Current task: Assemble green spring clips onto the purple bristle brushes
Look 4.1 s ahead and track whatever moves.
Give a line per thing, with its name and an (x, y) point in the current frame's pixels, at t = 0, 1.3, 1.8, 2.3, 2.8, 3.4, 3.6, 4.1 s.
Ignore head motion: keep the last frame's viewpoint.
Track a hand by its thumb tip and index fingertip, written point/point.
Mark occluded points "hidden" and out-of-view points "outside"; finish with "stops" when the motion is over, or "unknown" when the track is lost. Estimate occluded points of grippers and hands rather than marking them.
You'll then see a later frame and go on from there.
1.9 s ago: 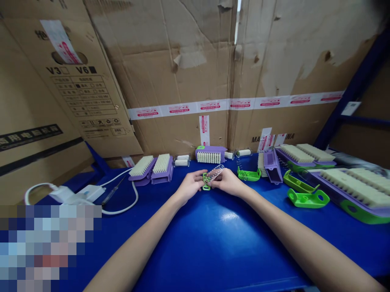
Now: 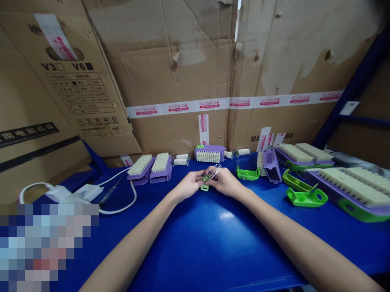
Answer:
green plastic clip: (205, 184) (204, 186) (205, 181) (203, 179) (205, 178) (204, 175) (204, 174) (200, 179)
metal coil spring: (212, 172) (211, 173) (217, 176) (212, 178) (218, 177) (218, 171) (218, 171) (212, 171)
left hand: (210, 184)/(217, 173) (209, 188)/(216, 178) (207, 184)/(207, 170) (206, 182)/(206, 168) (207, 182)/(205, 167) (209, 181)/(205, 166) (209, 181)/(204, 166) (210, 181)/(203, 176)
right hand: (207, 183)/(207, 180) (206, 185)/(209, 179) (206, 184)/(206, 180) (208, 183)/(202, 175) (206, 181)/(206, 177) (206, 177)/(208, 172) (206, 177)/(209, 172) (204, 177)/(207, 167)

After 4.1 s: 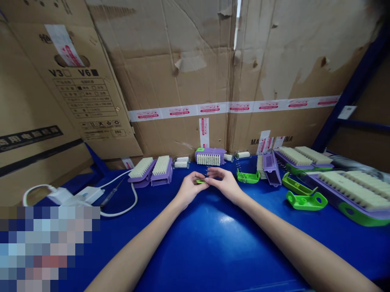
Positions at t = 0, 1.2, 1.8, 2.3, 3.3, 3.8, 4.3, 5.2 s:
green plastic clip: (200, 182) (214, 171) (243, 156) (244, 147) (212, 162) (215, 166) (214, 166) (211, 167)
metal coil spring: (212, 174) hidden hidden (231, 143) hidden hidden hidden hidden
left hand: (211, 184)/(204, 179) (209, 178)/(212, 167) (210, 168)/(210, 149) (208, 164)/(200, 154) (207, 169)/(205, 157) stops
right hand: (205, 180)/(207, 170) (211, 174)/(212, 171) (239, 155)/(240, 149) (240, 148)/(245, 136) (215, 167)/(209, 151) (220, 169)/(213, 161) (220, 167)/(213, 161) (218, 165)/(210, 162)

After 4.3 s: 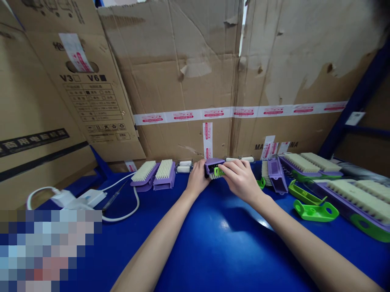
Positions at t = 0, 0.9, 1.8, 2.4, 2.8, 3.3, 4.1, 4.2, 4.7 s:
green plastic clip: (218, 172) (215, 172) (215, 173) (216, 171) (214, 171) (216, 170) (220, 163) stops
right hand: (224, 173)/(217, 167) (223, 171)/(214, 168) (222, 173)/(214, 168) (223, 171)/(215, 167) (220, 175)/(215, 170) (218, 177)/(217, 176) (215, 175)/(214, 166) (215, 175)/(214, 166) (217, 175)/(217, 166)

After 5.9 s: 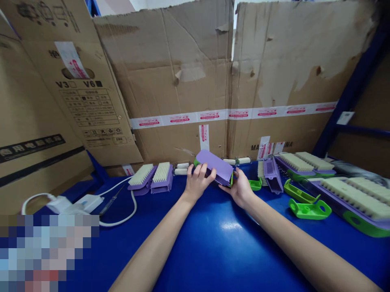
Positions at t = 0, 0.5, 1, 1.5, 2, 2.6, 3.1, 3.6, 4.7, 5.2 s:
green plastic clip: (232, 178) (220, 173) (214, 172) (211, 175) (213, 175) (213, 174) (212, 176) (213, 175) stops
left hand: (207, 173)/(215, 170) (202, 173)/(202, 163) (205, 176)/(204, 164) stops
right hand: (235, 169)/(228, 169) (227, 170)/(228, 160) (221, 175)/(215, 172) (217, 178)/(211, 172) (223, 176)/(212, 171) (223, 175)/(212, 172) (223, 177)/(213, 172) (223, 177)/(213, 172) (222, 175)/(213, 170) (219, 176)/(216, 173)

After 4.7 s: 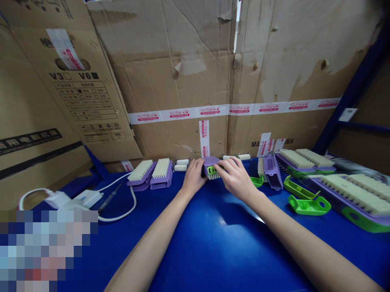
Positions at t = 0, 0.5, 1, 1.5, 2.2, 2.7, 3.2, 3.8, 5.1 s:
green plastic clip: (213, 170) (212, 169) (211, 166) (210, 165) (213, 168) (214, 170) (222, 179) (206, 171) (209, 173)
purple bristle brush: (211, 165) (211, 166) (210, 165) (209, 166) (211, 165) (210, 164) (209, 162) (203, 161) (207, 165)
left hand: (206, 174)/(207, 162) (206, 174)/(206, 161) (207, 173)/(205, 161) (207, 173)/(204, 161) (205, 174)/(206, 162) (202, 171)/(205, 161) (199, 167)/(207, 164) (198, 171)/(197, 159) (200, 173)/(202, 162)
right hand: (222, 171)/(213, 167) (219, 173)/(216, 169) (218, 175)/(217, 168) (217, 176)/(215, 167) (213, 177)/(214, 169) (214, 176)/(215, 170) (227, 167)/(219, 168) (212, 180)/(217, 157) (216, 173)/(212, 169)

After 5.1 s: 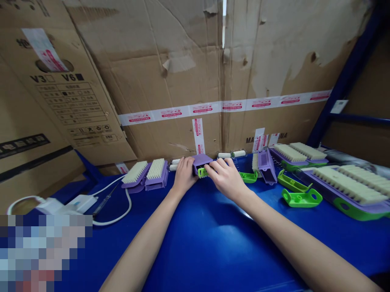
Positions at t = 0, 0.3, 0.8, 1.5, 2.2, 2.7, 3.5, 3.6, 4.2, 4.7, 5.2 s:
green plastic clip: (203, 172) (203, 172) (200, 173) (201, 170) (201, 170) (202, 169) (202, 167) (201, 167) (200, 165) stops

